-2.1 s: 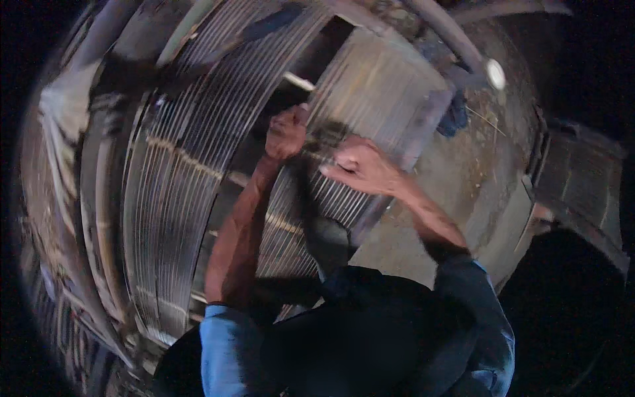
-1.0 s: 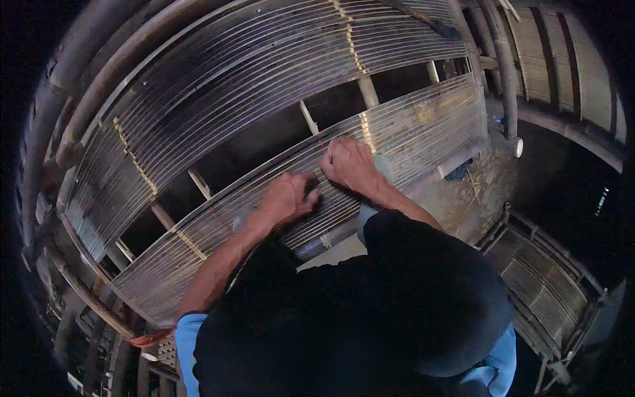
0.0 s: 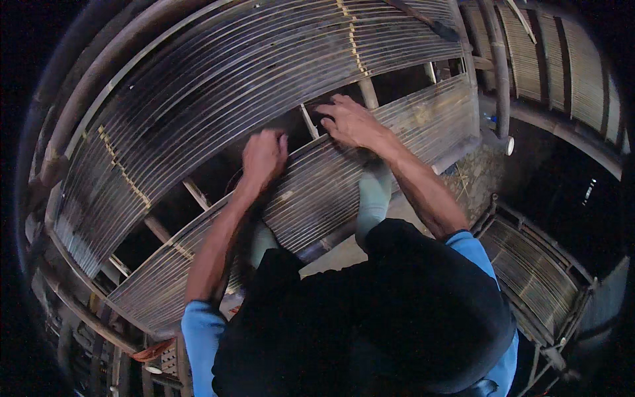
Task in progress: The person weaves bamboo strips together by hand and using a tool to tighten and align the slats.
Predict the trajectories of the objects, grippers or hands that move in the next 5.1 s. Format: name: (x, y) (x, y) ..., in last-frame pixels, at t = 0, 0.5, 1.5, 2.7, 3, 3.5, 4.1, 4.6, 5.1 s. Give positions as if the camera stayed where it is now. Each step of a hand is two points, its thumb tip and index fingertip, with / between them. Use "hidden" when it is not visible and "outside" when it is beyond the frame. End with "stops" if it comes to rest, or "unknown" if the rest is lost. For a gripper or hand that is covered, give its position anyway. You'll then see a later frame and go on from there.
thin red twine: (296, 117) (326, 121) (336, 144) (324, 136) (315, 131) (310, 134) (311, 154) (308, 133) (309, 145)
left hand: (281, 138)/(277, 139) (292, 125)/(291, 123) (288, 127)/(288, 121) (297, 125)/(294, 129) (298, 127)/(293, 134) (300, 129)/(292, 137) (302, 130)/(299, 134) (292, 126)/(287, 125) (298, 129)/(296, 129)
right hand: (323, 122)/(315, 108) (431, 148)/(421, 148) (557, 318)/(558, 306) (426, 139)/(437, 138) (322, 151)/(340, 131) (323, 136)/(332, 129) (316, 176)/(322, 178) (358, 122)/(341, 134) (333, 141)/(320, 152)

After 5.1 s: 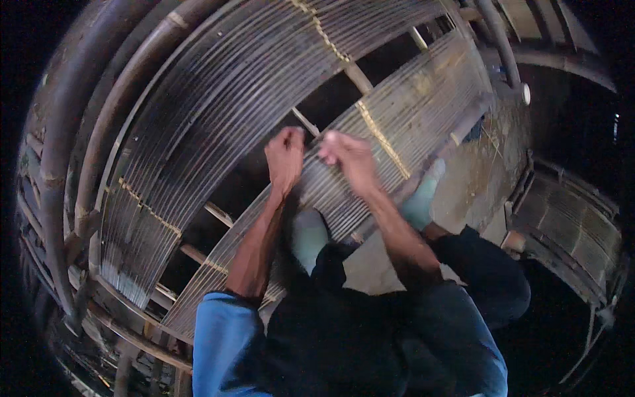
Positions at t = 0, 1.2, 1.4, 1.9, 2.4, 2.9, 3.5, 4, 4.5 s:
thin red twine: (312, 145) (252, 216) (255, 221) (253, 209) (247, 212) (243, 212) (241, 215) (246, 229) (214, 326)
left hand: (298, 132)/(298, 132) (248, 233)/(240, 239) (250, 238)/(244, 242) (244, 235)/(244, 238) (248, 227)/(244, 233) (252, 224)/(242, 228) (242, 230)/(234, 232) (249, 243)/(260, 246) (210, 362)/(215, 360)
right hand: (330, 135)/(322, 149) (256, 191)/(258, 181) (262, 209)/(260, 195) (250, 174)/(259, 169) (255, 187)/(271, 174) (254, 188)/(268, 177) (251, 191)/(266, 181) (257, 194)/(274, 184) (257, 197)/(271, 189)

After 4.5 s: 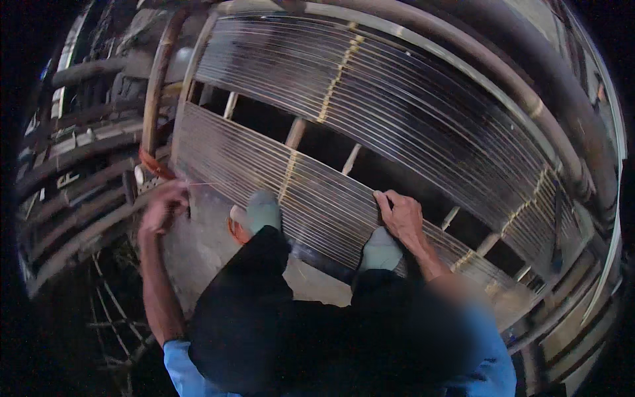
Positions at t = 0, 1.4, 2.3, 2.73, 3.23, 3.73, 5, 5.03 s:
thin red twine: (233, 183) (346, 174) (344, 167) (350, 176) (340, 167) (337, 175) (336, 186) (337, 187)
left hand: (184, 185)/(187, 189) (345, 163)/(374, 129) (162, 188)/(158, 188) (158, 238)/(153, 239) (331, 189)/(322, 173) (316, 185)/(315, 184) (280, 212)/(282, 215) (274, 214)/(276, 218)
right hand: (380, 192)/(385, 200) (368, 196)/(368, 190) (404, 169)/(406, 168) (378, 170)/(389, 160) (367, 160)/(369, 156) (360, 159)/(366, 158) (359, 181)/(362, 178) (361, 180)/(364, 177)

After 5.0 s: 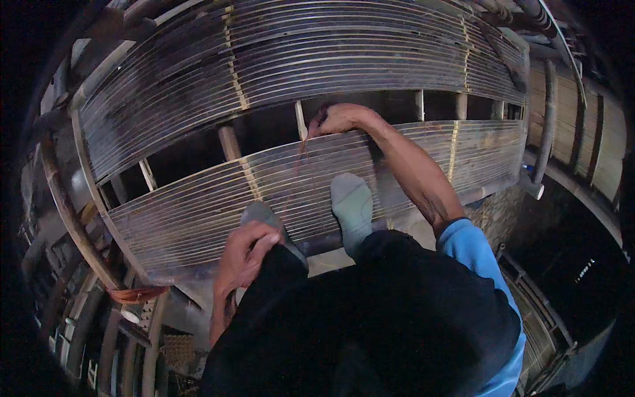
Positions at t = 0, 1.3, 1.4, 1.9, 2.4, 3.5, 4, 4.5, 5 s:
thin red twine: (301, 162) (294, 136) (304, 132) (315, 135) (314, 139) (306, 140) stops
left hand: (272, 236)/(275, 238) (280, 133)/(267, 139) (293, 135)/(280, 144) (308, 140)/(307, 136) (307, 140)/(307, 132) (302, 140)/(297, 125) (299, 138)/(290, 125) (297, 140)/(283, 123) (297, 141)/(297, 137)
right hand: (313, 140)/(312, 137) (309, 121)/(317, 114) (313, 121)/(318, 113) (323, 136)/(319, 122) (328, 137)/(328, 132) (311, 141)/(313, 137) (310, 139)/(313, 132) (307, 143)/(307, 135) (312, 136)/(313, 131)

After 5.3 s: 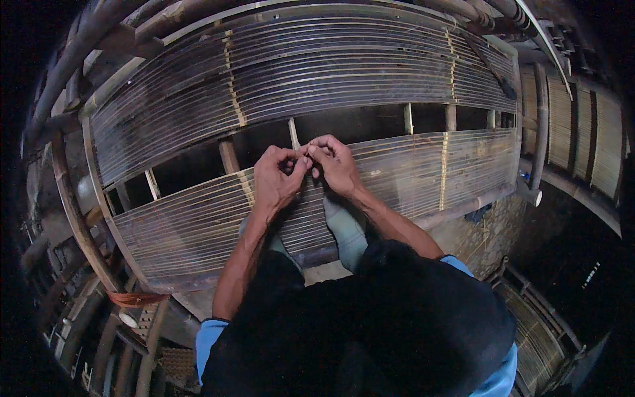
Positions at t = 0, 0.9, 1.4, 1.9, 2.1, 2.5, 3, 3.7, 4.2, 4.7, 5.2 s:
thin red twine: (304, 153) (293, 167) (298, 163) (293, 159) (293, 160) (296, 158) (300, 166) (297, 170) (284, 165) (276, 184) (270, 227)
left hand: (300, 159)/(297, 157) (293, 175)/(297, 174) (296, 171)/(295, 169) (289, 161)/(289, 157) (287, 162)/(287, 158) (292, 165)/(290, 163) (279, 185)/(265, 176) (278, 216)/(281, 213) (226, 272)/(251, 282) (199, 291)/(230, 312) (206, 287)/(235, 298)
right hand: (310, 147)/(307, 147) (305, 176)/(302, 174) (305, 166)/(305, 157) (302, 161)/(303, 148) (301, 165)/(304, 150) (304, 160)/(308, 150) (322, 144)/(328, 139) (300, 143)/(299, 134) (299, 150)/(310, 155) (282, 203)/(284, 183) (272, 225)/(290, 214)

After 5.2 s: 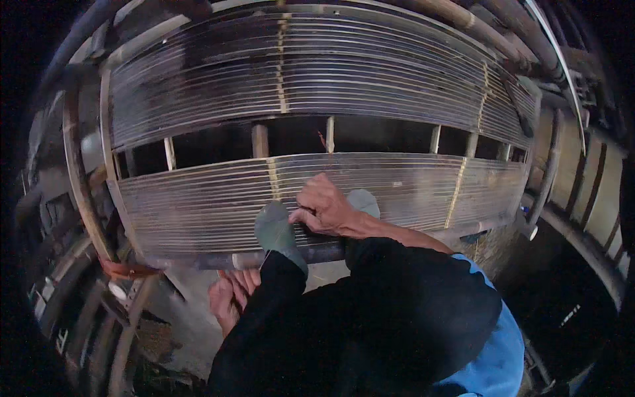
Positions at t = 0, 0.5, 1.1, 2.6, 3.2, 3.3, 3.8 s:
thin red twine: (293, 218) (251, 149) (265, 95) (192, 141) (163, 172) (165, 170) (171, 174)
left hand: (218, 269)/(246, 284) (175, 260)/(168, 257) (166, 173)/(158, 171) (183, 150)/(184, 142) (164, 170)/(161, 135) (165, 174)/(157, 148) (157, 323)/(153, 319)
right hand: (292, 216)/(312, 208) (254, 150)/(254, 143) (267, 102)/(275, 91) (190, 151)/(195, 144) (167, 169)/(169, 170) (168, 162)/(170, 161) (186, 127)/(192, 124)

